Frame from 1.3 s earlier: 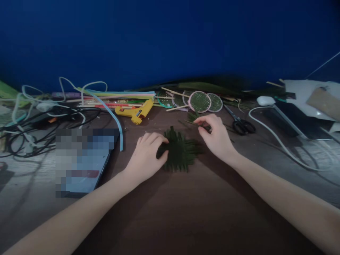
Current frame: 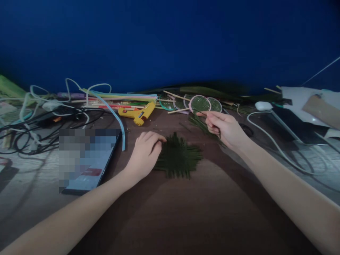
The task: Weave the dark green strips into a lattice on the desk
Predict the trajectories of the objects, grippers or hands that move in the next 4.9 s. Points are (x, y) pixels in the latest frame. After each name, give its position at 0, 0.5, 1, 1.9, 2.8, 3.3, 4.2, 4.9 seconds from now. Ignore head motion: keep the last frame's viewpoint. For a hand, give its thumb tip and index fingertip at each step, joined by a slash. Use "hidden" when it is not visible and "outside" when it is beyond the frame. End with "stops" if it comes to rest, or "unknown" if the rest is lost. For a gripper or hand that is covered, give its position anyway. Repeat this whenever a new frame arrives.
dark green leaf strip: (205, 115) (187, 138) (184, 142) (183, 142) stops
left hand: (159, 142)/(165, 145) (162, 147)/(163, 140) (167, 149)/(167, 139) (167, 148)/(167, 137) (167, 148)/(168, 133) (168, 148)/(167, 138) stops
right hand: (206, 115)/(199, 118) (185, 137)/(183, 142) (182, 142)/(185, 147) stops

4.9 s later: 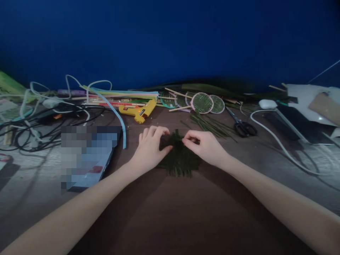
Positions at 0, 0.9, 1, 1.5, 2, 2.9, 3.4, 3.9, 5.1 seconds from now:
right hand: (184, 141)/(187, 146) (182, 139)/(178, 141) (182, 139)/(178, 141) (181, 139)/(177, 141) (182, 139)/(177, 141) (181, 139)/(177, 141) (182, 139)/(176, 141) (181, 139)/(180, 141) (182, 138)/(184, 136)

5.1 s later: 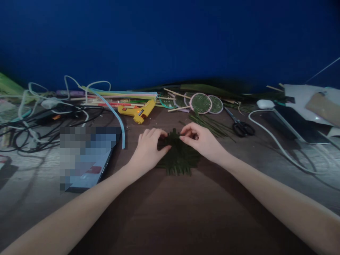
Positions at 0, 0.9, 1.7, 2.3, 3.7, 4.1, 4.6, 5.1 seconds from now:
left hand: (167, 146)/(165, 139) (170, 148)/(166, 141) (170, 148)/(166, 144) (171, 149)/(167, 145) (178, 156)/(176, 147) (175, 150)/(173, 145) (170, 149)/(174, 147) (169, 149)/(173, 148)
right hand: (180, 138)/(182, 136) (180, 140)/(177, 142) (180, 142)/(180, 143) (180, 142)/(175, 144) (181, 138)/(181, 134) (183, 135)/(175, 137) (178, 141)/(177, 140) (178, 141)/(175, 137)

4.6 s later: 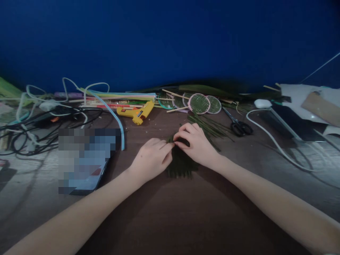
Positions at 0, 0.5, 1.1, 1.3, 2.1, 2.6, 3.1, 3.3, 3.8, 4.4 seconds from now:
left hand: (170, 149)/(173, 148) (168, 150)/(173, 148) (168, 150)/(173, 148) (168, 150)/(173, 148) (169, 149)/(174, 148) (168, 149)/(174, 147) (165, 150)/(173, 145) (163, 150)/(171, 145) stops

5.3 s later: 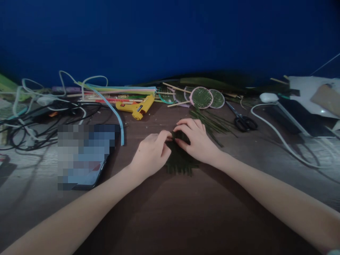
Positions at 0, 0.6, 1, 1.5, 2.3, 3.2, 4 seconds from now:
right hand: (178, 139)/(175, 134) (181, 139)/(176, 135) (179, 137)/(177, 139) (178, 139)/(176, 139) (178, 138)/(177, 140) (178, 140)/(177, 141) (183, 139)/(180, 141)

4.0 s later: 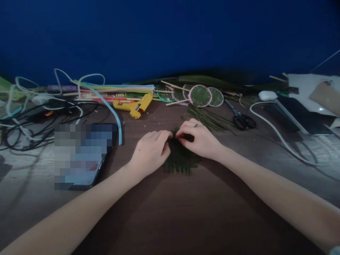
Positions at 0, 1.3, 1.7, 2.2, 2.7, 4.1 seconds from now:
left hand: (164, 143)/(170, 140) (174, 149)/(179, 142) (173, 148)/(179, 139) (170, 146)/(176, 138) (167, 148)/(176, 140) (163, 145)/(173, 138)
right hand: (181, 138)/(178, 140) (181, 133)/(176, 129) (183, 131)/(171, 129) (180, 131)/(174, 129) (180, 135)/(175, 130) (180, 135)/(180, 137)

